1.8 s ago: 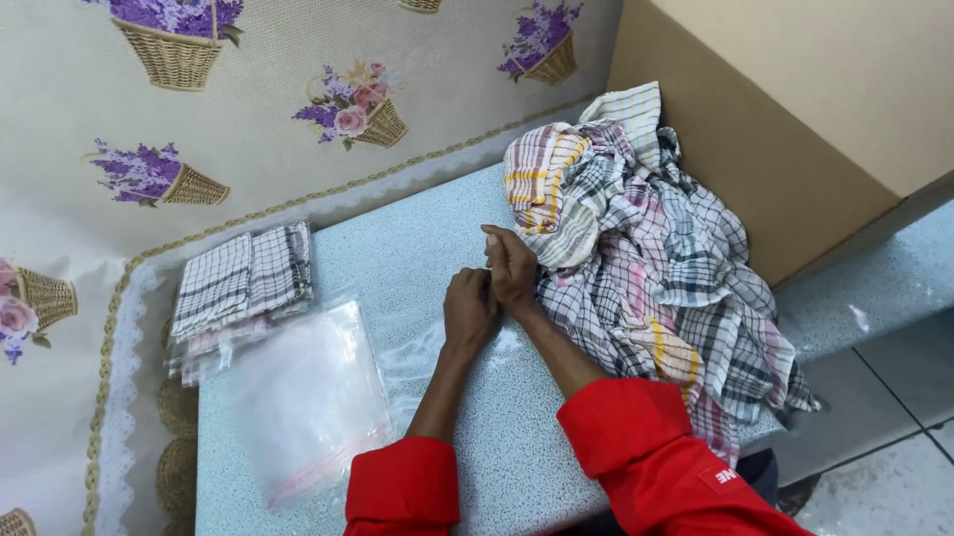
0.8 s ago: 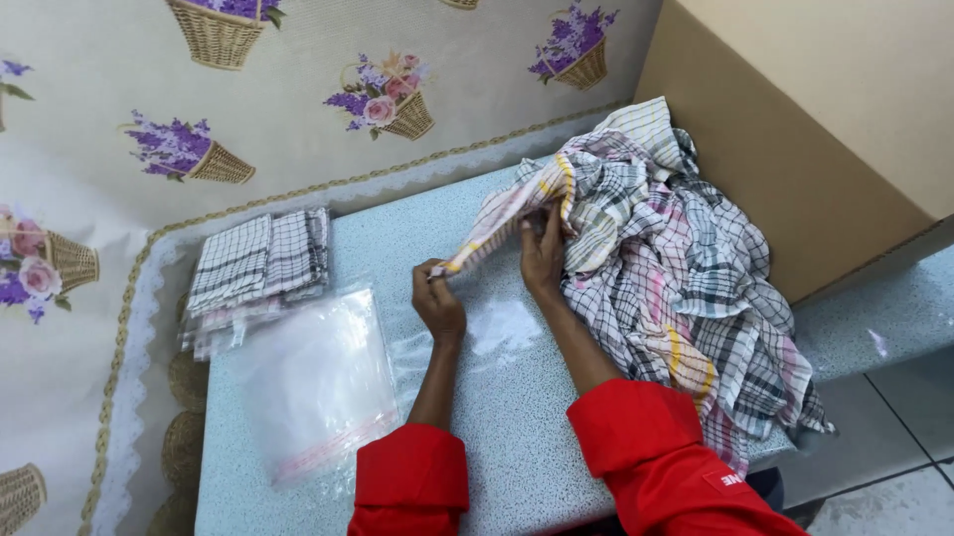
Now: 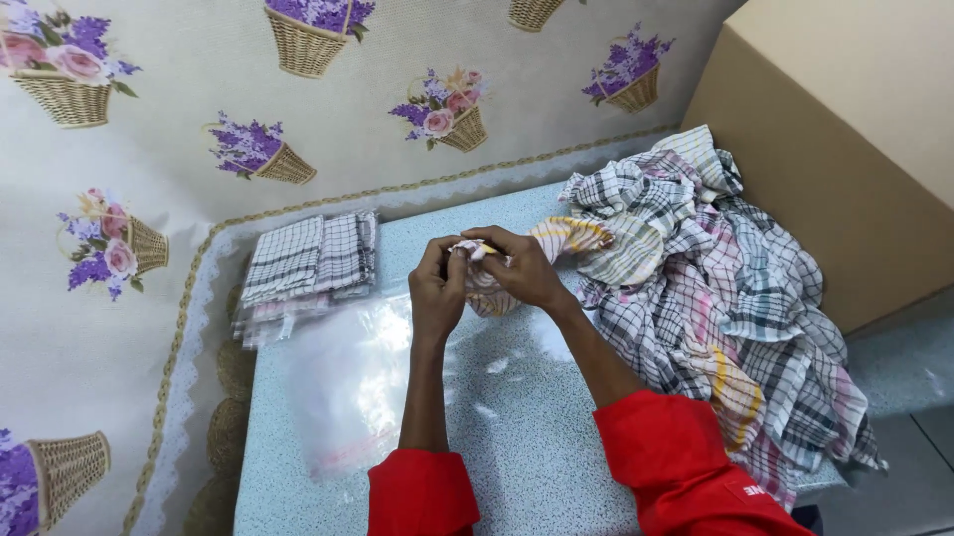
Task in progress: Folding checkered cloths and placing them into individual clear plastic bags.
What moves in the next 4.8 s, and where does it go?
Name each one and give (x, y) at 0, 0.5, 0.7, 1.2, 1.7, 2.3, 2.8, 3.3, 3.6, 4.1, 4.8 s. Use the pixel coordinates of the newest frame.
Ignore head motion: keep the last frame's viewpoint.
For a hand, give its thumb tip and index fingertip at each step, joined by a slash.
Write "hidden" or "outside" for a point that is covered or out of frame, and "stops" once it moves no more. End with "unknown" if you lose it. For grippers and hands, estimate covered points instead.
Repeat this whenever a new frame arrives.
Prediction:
white checkered cloth with yellow and maroon stripes: (514, 262) (511, 292) (512, 296) (525, 287) (513, 287) (510, 292) (508, 323) (494, 314) (497, 311) (510, 314) (545, 274)
left hand: (458, 252)/(468, 243) (478, 251)/(492, 239) (477, 252)/(489, 240) (498, 277)/(498, 235) (472, 257)/(471, 239) (474, 255)/(468, 244) (493, 250)/(474, 245) (457, 251)/(478, 247) (459, 251)/(476, 242) (490, 263)/(489, 253) (472, 271)/(476, 261)
right hand: (482, 260)/(462, 233) (534, 220)/(520, 260) (545, 220)/(513, 233) (549, 211)/(538, 231) (557, 208)/(543, 231) (562, 206)/(548, 228) (524, 228)/(476, 233) (496, 256)/(488, 259) (498, 247)/(489, 250) (493, 247)/(486, 243) (642, 197)/(640, 193)

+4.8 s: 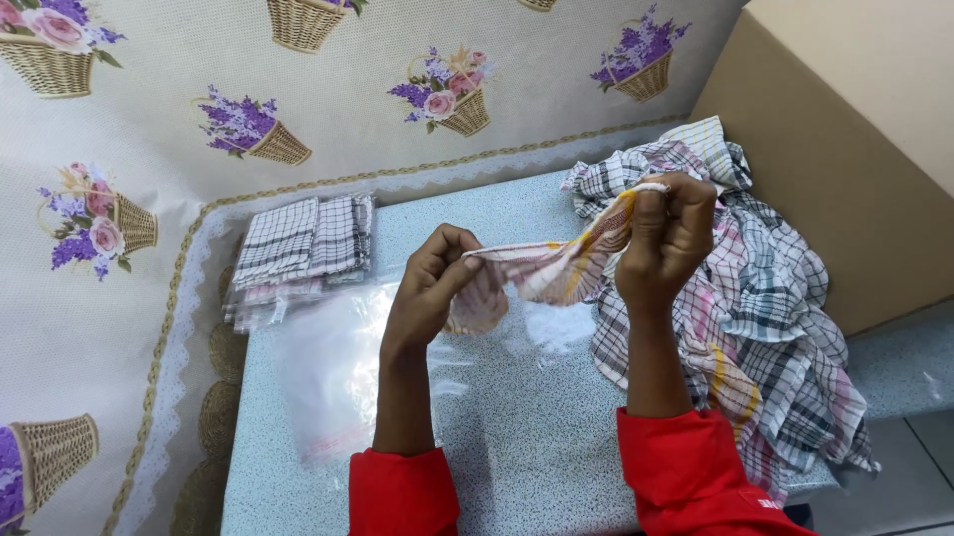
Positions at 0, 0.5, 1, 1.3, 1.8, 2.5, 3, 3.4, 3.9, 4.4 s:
white checkered cloth with yellow and maroon stripes: (552, 268) (560, 282) (556, 300) (549, 283) (532, 299) (556, 293) (553, 279) (573, 263) (558, 248) (547, 328)
left hand: (478, 262)/(482, 252) (526, 268)/(523, 257) (539, 273)/(526, 241) (501, 274)/(506, 240) (503, 251)/(490, 242) (521, 263)/(514, 237) (495, 273)/(519, 269) (525, 271)/(512, 272) (432, 252)/(438, 234) (366, 356)/(363, 357)
right hand: (657, 193)/(655, 188) (590, 192)/(582, 199) (548, 215)/(543, 213) (578, 195)/(573, 198) (584, 193)/(573, 197) (557, 199)/(545, 197) (596, 189)/(588, 189) (634, 179)/(620, 179) (675, 166)/(665, 167) (752, 237)/(739, 245)

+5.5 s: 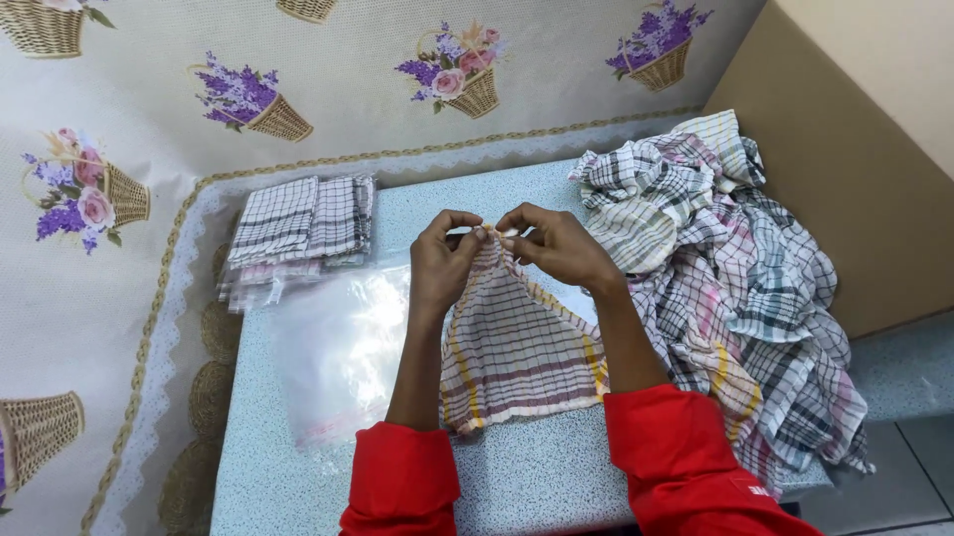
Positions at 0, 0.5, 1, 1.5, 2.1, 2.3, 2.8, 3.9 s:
white checkered cloth with yellow and maroon stripes: (511, 345) (513, 346) (513, 347) (508, 349) (504, 351) (503, 353) (477, 338) (510, 281)
left hand: (481, 234)/(480, 221) (490, 236)/(490, 226) (489, 238)/(495, 229) (497, 243)/(499, 228) (478, 239)/(488, 228) (469, 240)/(481, 228) (440, 222)/(448, 210) (430, 224)/(433, 213)
right hand: (506, 243)/(498, 230) (507, 240)/(498, 233) (507, 242)/(501, 229) (496, 244)/(500, 229) (486, 257)/(486, 240) (479, 263)/(478, 237) (494, 273)/(497, 262) (566, 224)/(560, 209)

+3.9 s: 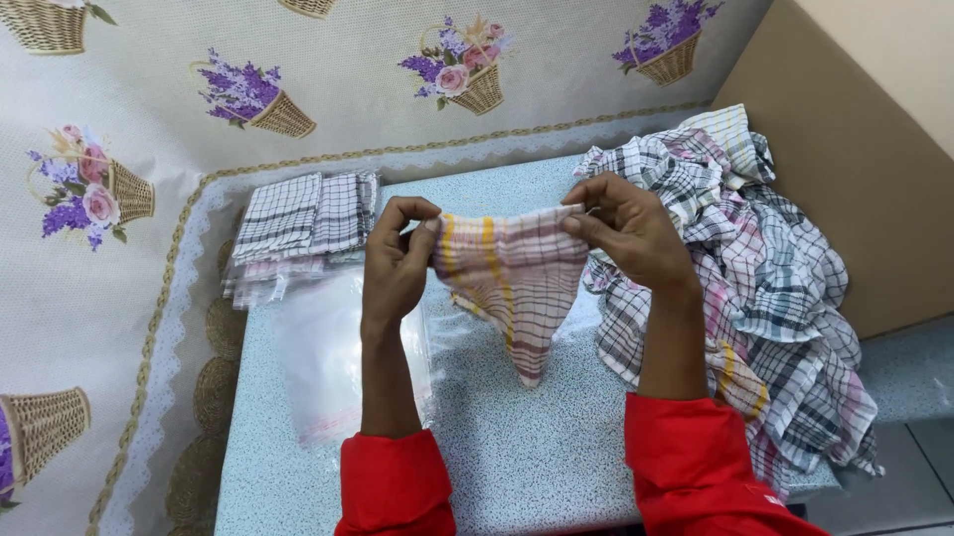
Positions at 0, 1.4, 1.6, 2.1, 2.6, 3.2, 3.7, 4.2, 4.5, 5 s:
white checkered cloth with yellow and maroon stripes: (514, 280) (528, 320) (529, 320) (523, 294) (516, 258) (518, 244) stops
left hand: (434, 222)/(437, 212) (465, 242)/(470, 234) (472, 242)/(476, 233) (479, 267)/(486, 251) (472, 274)/(474, 270) (499, 264)/(483, 268) (500, 260)/(500, 264) (489, 262)/(484, 254) (475, 271)/(477, 262) (488, 298)/(474, 277)
right hand: (571, 223)/(565, 207) (549, 226)/(543, 220) (537, 228)/(535, 221) (515, 254)/(505, 242) (506, 252)/(497, 240) (509, 261)/(497, 244) (508, 262)/(496, 245) (503, 259)/(496, 240) stops

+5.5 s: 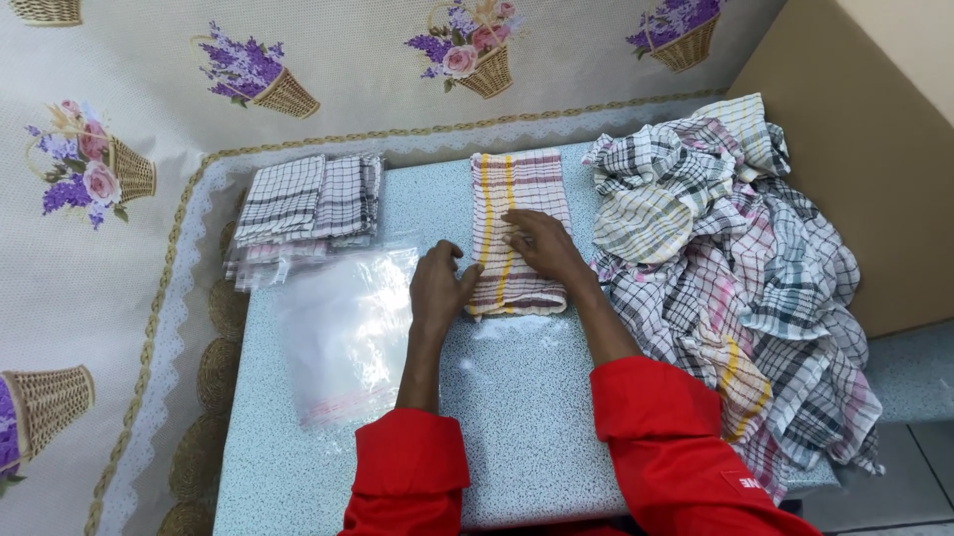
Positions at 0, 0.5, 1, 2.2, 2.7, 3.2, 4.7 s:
white checkered cloth with yellow and maroon stripes: (519, 234) (525, 280) (527, 334) (518, 309) stops
left hand: (481, 269)/(462, 257) (548, 283)/(545, 275) (484, 251)/(477, 230) (466, 238)/(471, 233) (460, 248)/(467, 241) (463, 256)/(468, 252) (497, 248)/(478, 223)
right hand: (506, 239)/(503, 222) (559, 209)/(551, 199) (549, 225)/(557, 209) (554, 220)/(548, 215) (547, 246)/(542, 238) (546, 248)/(537, 246) (496, 246)/(504, 220)

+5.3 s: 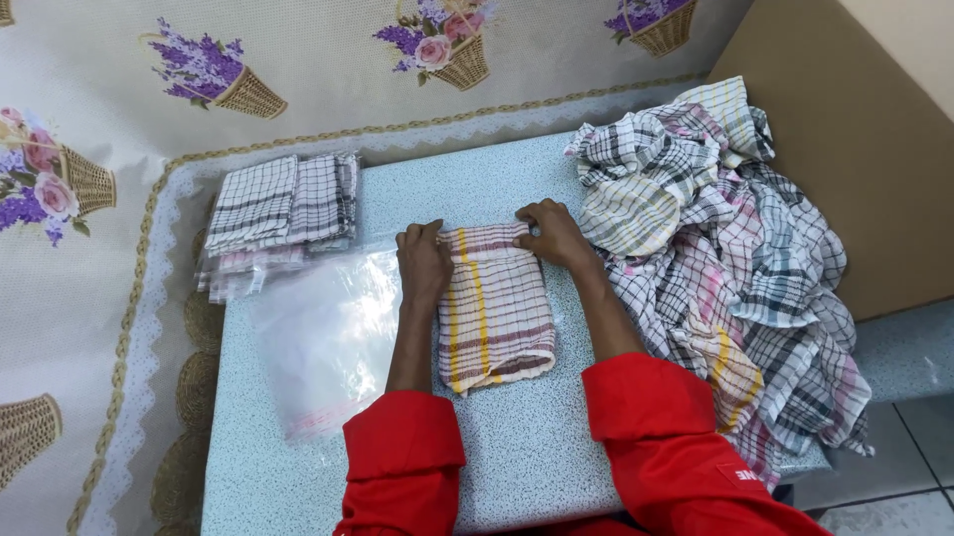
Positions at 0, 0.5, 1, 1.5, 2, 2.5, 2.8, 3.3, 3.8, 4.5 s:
white checkered cloth with yellow and maroon stripes: (493, 305) (493, 295) (480, 271) (482, 270) (484, 255) (480, 239) (476, 230) stops
left hand: (442, 245)/(441, 225) (434, 236)/(437, 229) (435, 234)/(436, 226) (440, 243)/(439, 236) (440, 240)/(438, 233) (438, 238)/(437, 232) (442, 243)/(440, 235) (454, 253)/(451, 235) (456, 253)/(451, 242) (467, 265)/(457, 258)
right hand: (517, 242)/(518, 216) (526, 220)/(526, 214) (524, 216)/(524, 209) (525, 225)/(521, 218) (527, 217)/(526, 210) (526, 222)/(523, 216) (528, 224)/(522, 220) (524, 241)/(524, 234) stops

